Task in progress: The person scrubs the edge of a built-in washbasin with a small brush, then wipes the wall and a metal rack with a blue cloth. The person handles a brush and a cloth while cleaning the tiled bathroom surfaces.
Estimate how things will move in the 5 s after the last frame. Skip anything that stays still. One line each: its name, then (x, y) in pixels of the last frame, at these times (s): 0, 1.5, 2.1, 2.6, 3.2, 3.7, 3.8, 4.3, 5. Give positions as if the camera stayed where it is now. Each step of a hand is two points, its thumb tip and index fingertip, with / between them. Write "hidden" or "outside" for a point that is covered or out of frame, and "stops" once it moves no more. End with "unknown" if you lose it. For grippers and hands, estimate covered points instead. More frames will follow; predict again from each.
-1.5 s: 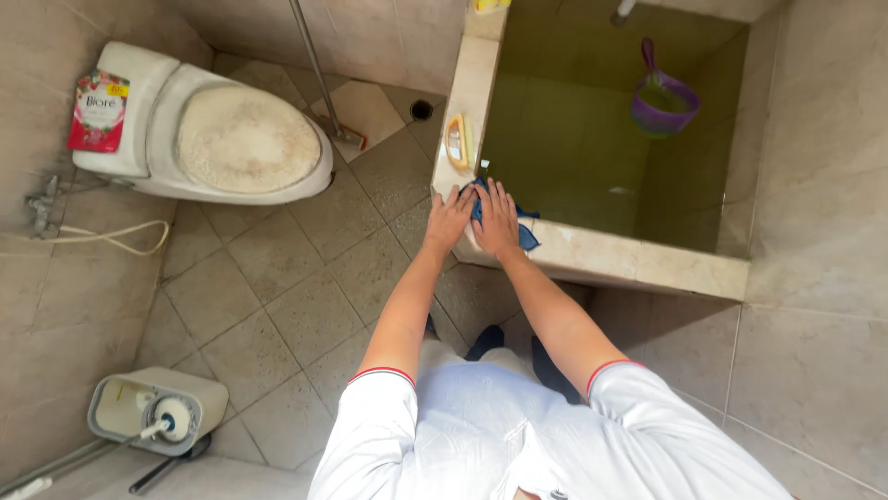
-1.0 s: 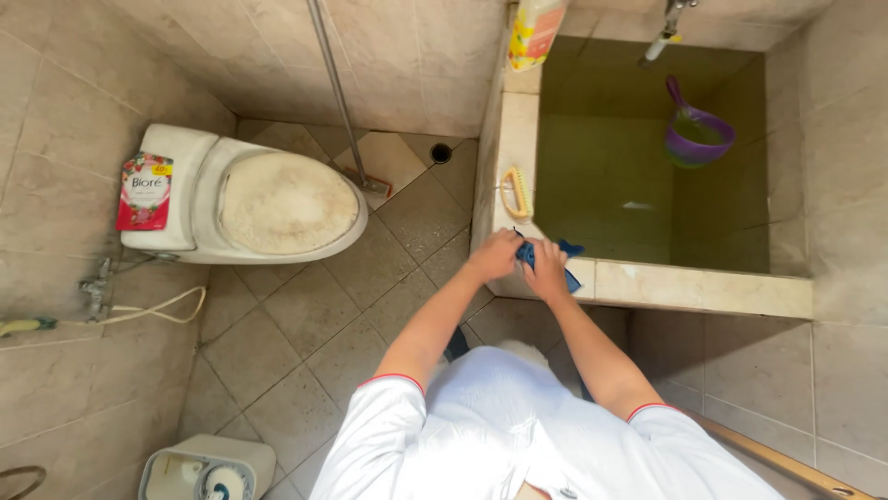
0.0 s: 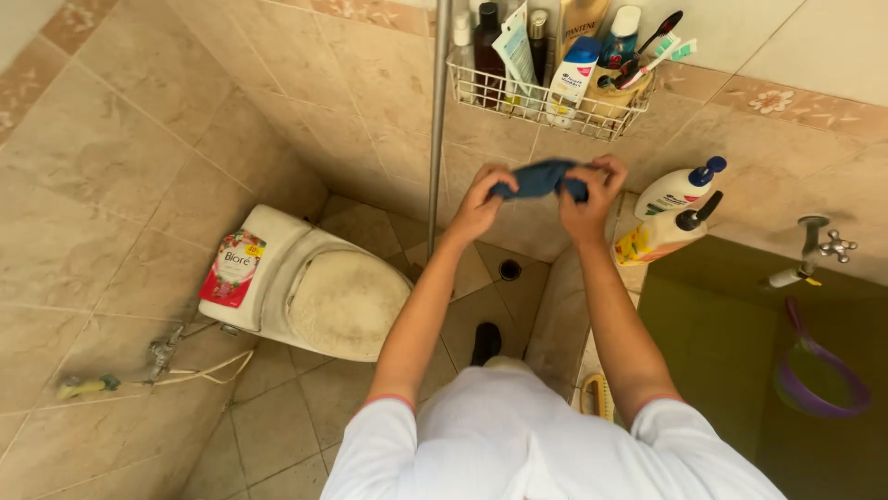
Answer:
blue cloth: (538, 179) (519, 122) (597, 143) (618, 144) (507, 113) (490, 107) (506, 114) (577, 137) (654, 144)
left hand: (498, 197)/(515, 189) (505, 119)/(509, 114) (583, 142)/(589, 138) (584, 146)/(598, 141) (489, 106)/(496, 102) (473, 124)/(477, 119) (486, 125)/(492, 123) (568, 154)/(574, 148) (634, 162)/(647, 154)
right hand: (568, 173)/(571, 174) (536, 109)/(531, 105) (620, 141)/(617, 138) (649, 140)/(644, 132) (526, 107)/(515, 105) (499, 120)/(487, 97) (523, 115)/(515, 103) (601, 140)/(593, 123) (665, 157)/(674, 126)

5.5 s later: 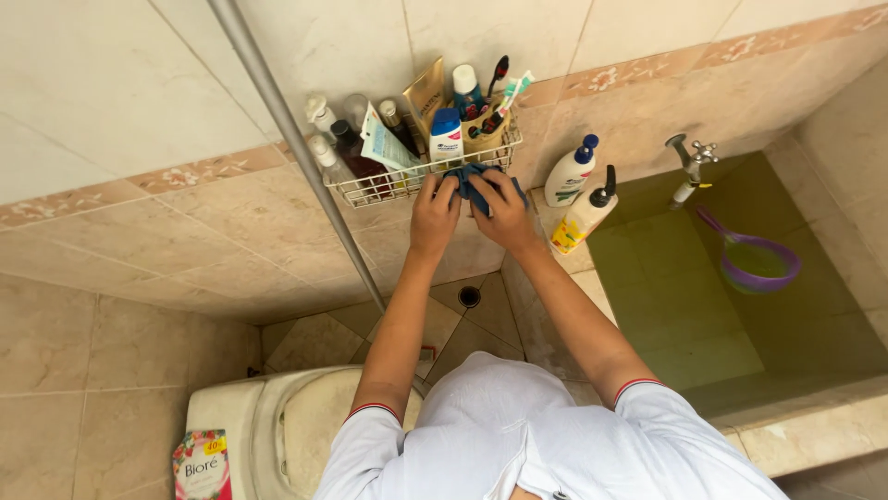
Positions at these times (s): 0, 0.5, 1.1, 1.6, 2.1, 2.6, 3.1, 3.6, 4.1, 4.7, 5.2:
blue cloth: (476, 186) (389, 196) (398, 191) (443, 179) (507, 171) (403, 195) (322, 242) (338, 243) (346, 245) (353, 241) (334, 271)
left hand: (455, 185)/(457, 186) (359, 209)/(363, 206) (377, 206)/(376, 199) (434, 191)/(437, 185) (487, 190)/(493, 187) (387, 207)/(388, 200) (309, 260)/(303, 252) (334, 257)/(322, 242) (343, 254)/(333, 242) (358, 251)/(346, 239) (335, 282)/(323, 272)
right hand: (475, 193)/(468, 175) (389, 204)/(369, 198) (412, 197)/(388, 197) (466, 176)/(453, 172) (526, 153)/(523, 148) (423, 187)/(414, 187) (345, 238)/(329, 220) (349, 243)/(339, 222) (355, 243)/(343, 223) (358, 243)/(346, 222) (344, 268)/(333, 255)

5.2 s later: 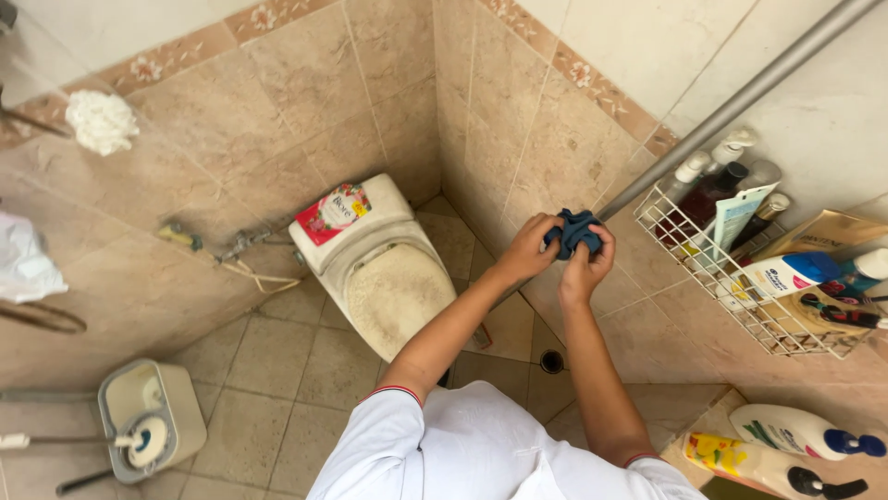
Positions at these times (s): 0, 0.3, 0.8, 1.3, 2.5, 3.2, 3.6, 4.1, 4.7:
blue cloth: (573, 233) (500, 236) (347, 327) (278, 346) (104, 210) (130, 192) (211, 156) (222, 146) (229, 121)
left hand: (560, 238)/(567, 224) (482, 240)/(486, 230) (307, 315)/(318, 308) (249, 353)/(235, 331) (67, 228)/(56, 220) (138, 198)/(130, 196) (210, 183)/(205, 175) (229, 175)/(227, 164) (215, 145)/(214, 136)
right hand: (580, 240)/(591, 225) (515, 240)/(521, 225) (369, 316)/(373, 285) (298, 329)/(298, 307) (144, 194)/(160, 185) (181, 156)/(192, 140) (201, 149)/(200, 129) (208, 139)/(213, 119) (240, 96)/(252, 86)

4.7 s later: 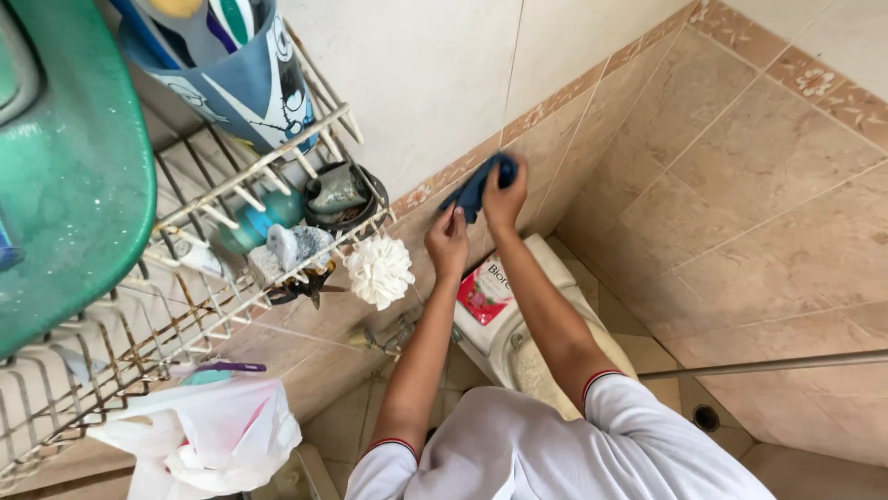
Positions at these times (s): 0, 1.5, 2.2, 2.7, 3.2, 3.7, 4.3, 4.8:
blue cloth: (479, 186) (425, 210) (432, 164) (477, 178) (519, 236) (391, 364) (251, 453) (84, 453)
left hand: (460, 211)/(456, 201) (434, 248)/(429, 238) (417, 182)/(415, 156) (471, 199)/(457, 168) (517, 279)/(508, 227) (376, 403)/(344, 383) (243, 482)/(201, 470) (97, 477)/(47, 473)
right hand: (496, 162)/(509, 150) (418, 205)/(410, 195) (443, 160)/(437, 140) (487, 182)/(481, 162) (524, 238)/(529, 230) (402, 330)/(404, 324) (252, 450)/(247, 414) (89, 447)/(63, 441)

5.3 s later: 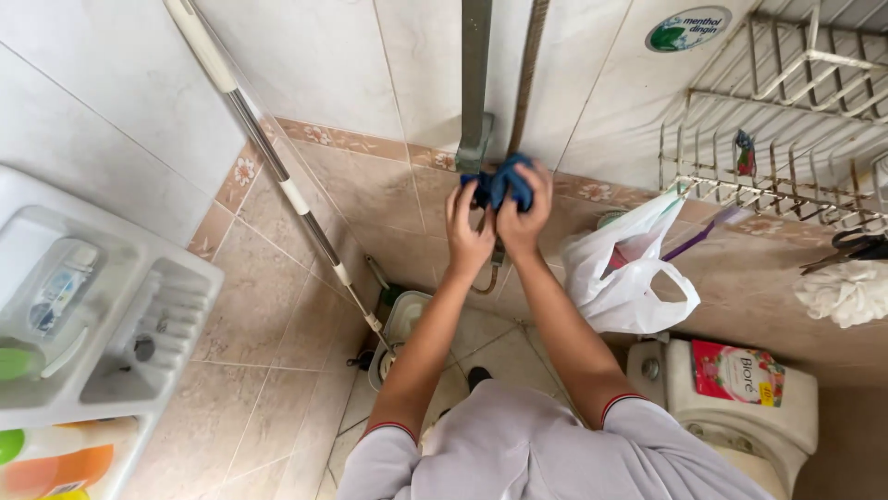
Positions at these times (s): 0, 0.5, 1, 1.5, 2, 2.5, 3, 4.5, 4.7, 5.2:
blue cloth: (499, 185) (500, 187) (507, 210) (507, 164) (496, 232) (524, 268) (515, 273) (502, 276) (501, 274) (492, 278)
left hand: (484, 203)/(474, 179) (486, 204)/(478, 175) (491, 221)/(491, 193) (483, 165)/(489, 148) (483, 246)/(477, 235) (511, 261)/(510, 256) (510, 259)/(503, 241) (491, 272)/(492, 258) (497, 267)/(503, 249) (484, 267)/(487, 271)
right hand: (515, 193)/(518, 164) (508, 184)/(515, 161) (512, 206)/(519, 188) (525, 163)/(521, 169) (514, 222)/(516, 217) (526, 255)/(533, 253) (517, 257)/(518, 255) (499, 261)/(496, 256) (502, 271)/(508, 260) (505, 257)/(508, 257)

